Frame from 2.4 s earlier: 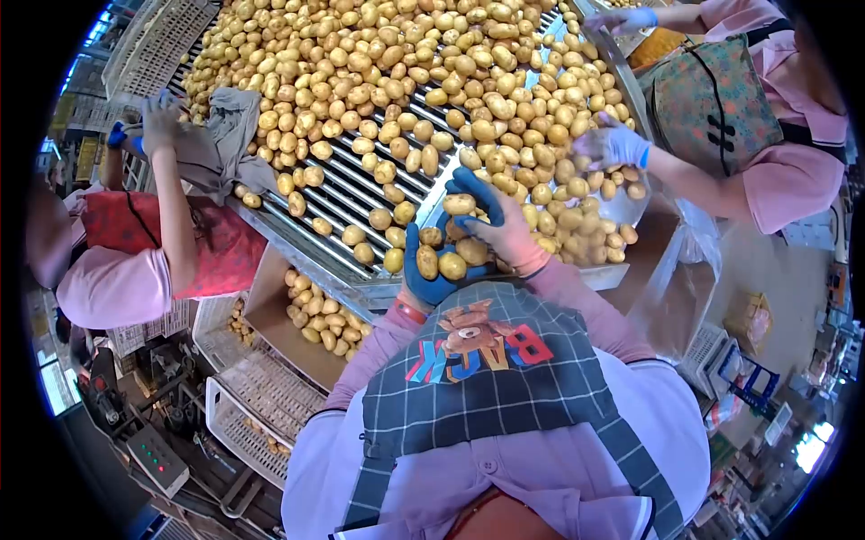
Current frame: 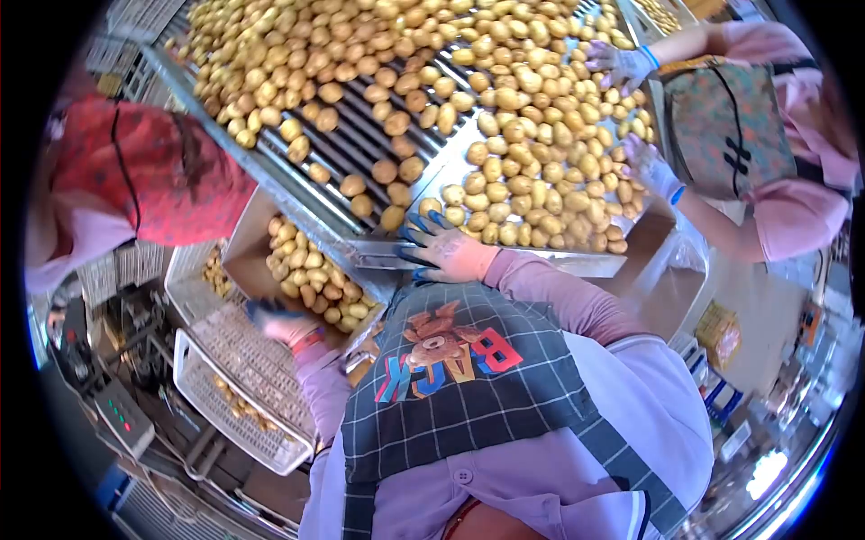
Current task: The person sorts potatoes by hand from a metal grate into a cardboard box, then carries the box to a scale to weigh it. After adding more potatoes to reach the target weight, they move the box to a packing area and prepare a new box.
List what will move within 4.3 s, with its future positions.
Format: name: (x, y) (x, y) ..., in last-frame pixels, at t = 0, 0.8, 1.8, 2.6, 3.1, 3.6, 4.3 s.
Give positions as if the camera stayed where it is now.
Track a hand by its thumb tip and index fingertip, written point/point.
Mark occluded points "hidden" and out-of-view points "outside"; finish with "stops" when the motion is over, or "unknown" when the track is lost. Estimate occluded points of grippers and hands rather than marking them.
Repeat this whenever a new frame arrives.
left hand: (261, 300)/(254, 294) (392, 205)/(367, 181) (395, 205)/(375, 189) (387, 212)/(362, 189) (389, 216)/(363, 192) (379, 203)/(402, 190) (400, 231)/(394, 209)
right hand: (429, 270)/(410, 240) (615, 251)/(622, 240) (566, 226)/(568, 208) (470, 221)/(461, 188) (508, 79)/(506, 64) (467, 199)/(458, 171) (459, 83)/(469, 54)

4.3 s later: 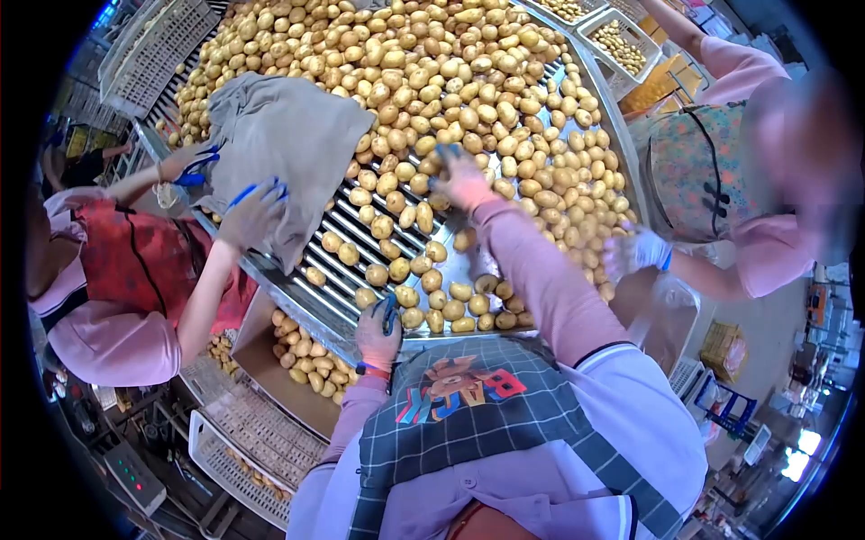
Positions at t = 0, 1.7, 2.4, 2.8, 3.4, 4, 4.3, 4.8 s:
left hand: (394, 318)/(388, 299) (407, 329)/(400, 306) (365, 458)/(367, 465) (308, 342)/(281, 339) (406, 302)/(376, 281) (409, 306)/(386, 280) stops
right hand: (432, 181)/(439, 150) (514, 275)/(511, 257) (509, 277)/(508, 258) (559, 302)/(560, 280) (524, 296)/(527, 278) (546, 260)/(550, 240) (501, 309)/(496, 278) (485, 180)/(495, 157)

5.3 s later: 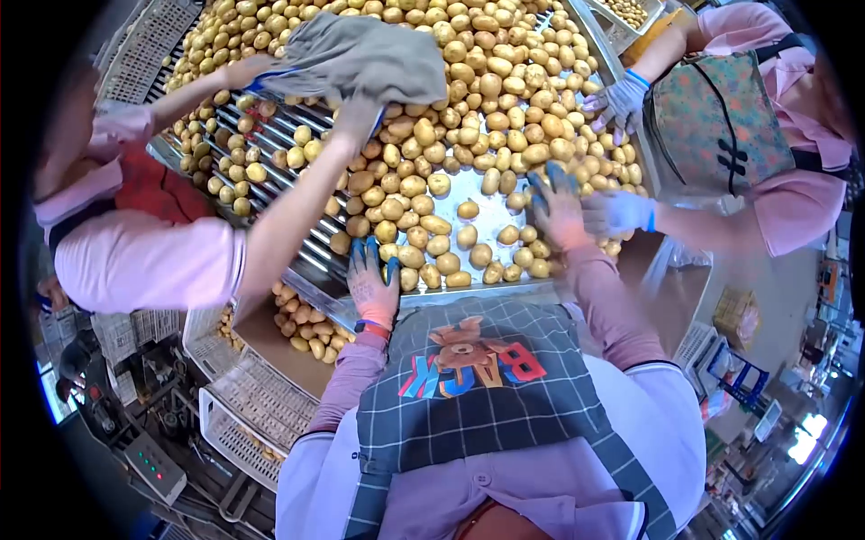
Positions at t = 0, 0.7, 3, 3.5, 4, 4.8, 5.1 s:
handful of yellow potatoes: hidden hidden (407, 253) (314, 322) (291, 419) hidden hidden
left hand: (396, 264)/(370, 241) (393, 264)/(367, 245) (389, 238)/(423, 213) (283, 331)/(294, 297) (285, 434)/(271, 412) (404, 267)/(373, 244) (410, 271)/(382, 243)
right hand: (530, 204)/(531, 176) (455, 202)/(446, 184) (443, 256)/(434, 214) (428, 258)/(421, 250) (356, 326)/(347, 318) (542, 243)/(545, 219) (547, 262)/(546, 246)

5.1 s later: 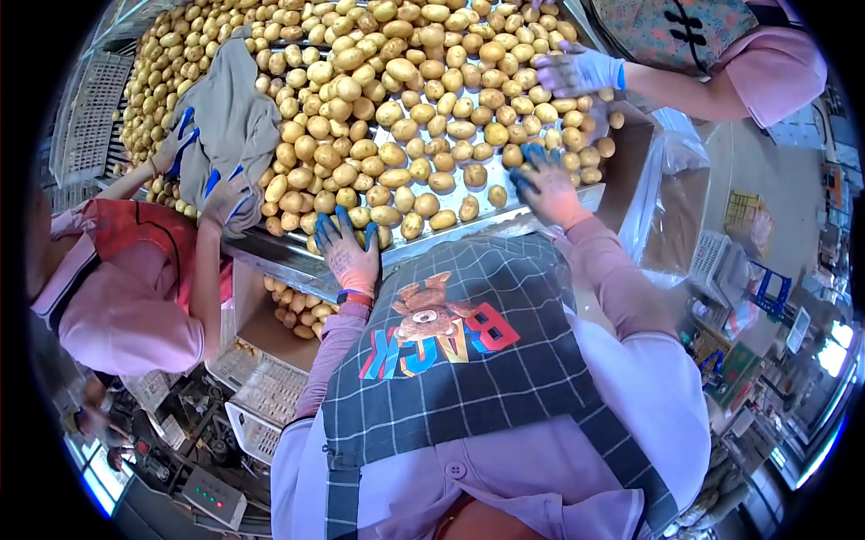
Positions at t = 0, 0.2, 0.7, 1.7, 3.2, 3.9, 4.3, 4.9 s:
handful of yellow potatoes: hidden hidden hidden hidden hidden (356, 257) (306, 299) hidden
left hand: (374, 229)/(338, 209) (372, 230)/(338, 211) (364, 231)/(372, 214) (366, 240)/(348, 222) (327, 249)/(322, 236) (329, 246)/(349, 221) (292, 303)/(295, 278) (276, 384)/(277, 380)
right hand: (518, 185)/(513, 168) (447, 150)/(443, 139) (433, 194)/(433, 168) (505, 163)/(505, 141) (506, 173)/(496, 148) (370, 204)/(362, 174) (319, 280)/(292, 258) (377, 247)/(359, 227)

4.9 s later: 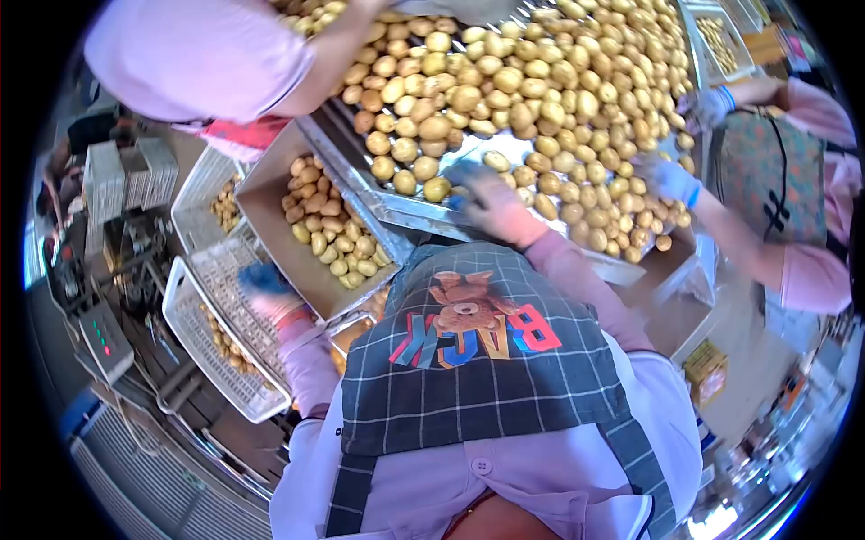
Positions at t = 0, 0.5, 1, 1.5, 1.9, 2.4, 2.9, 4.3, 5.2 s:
left hand: (254, 273)/(256, 269) (464, 207)/(470, 179) (441, 180)/(432, 153) (485, 143)/(454, 104) (415, 186)/(400, 156) (472, 176)/(490, 174) (207, 310)/(199, 303) (216, 363)/(218, 367) (498, 96)/(477, 65)
right hand: (468, 209)/(462, 181) (588, 233)/(599, 214) (524, 205)/(524, 176) (602, 158)/(607, 141) (601, 184)/(609, 160) (534, 219)/(544, 208) (484, 180)/(486, 162) (400, 225)/(378, 206) (574, 237)/(581, 215)

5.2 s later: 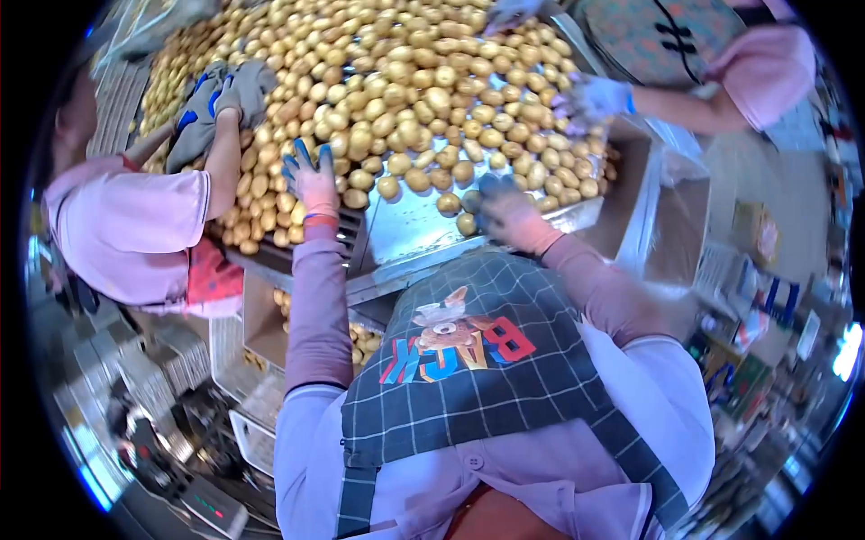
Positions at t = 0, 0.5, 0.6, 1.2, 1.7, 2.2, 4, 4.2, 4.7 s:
handful of yellow potatoes: hidden hidden hidden hidden hidden (296, 241) (365, 247) (299, 327) hidden
left hand: (343, 156)/(316, 144) (383, 247)/(377, 225) (341, 249)/(326, 231) (318, 255)/(301, 244) (418, 234)/(402, 213) (282, 226)/(289, 212) (337, 238)/(362, 214) (288, 326)/(284, 316) (299, 417)/(299, 411)
right hand: (491, 217)/(484, 193) (470, 213)/(460, 189) (496, 211)/(486, 188) (462, 203)/(447, 182) (522, 195)/(515, 174) (459, 154)/(455, 143) (407, 222)/(390, 186) (405, 187)/(398, 170) (402, 270)/(378, 252)

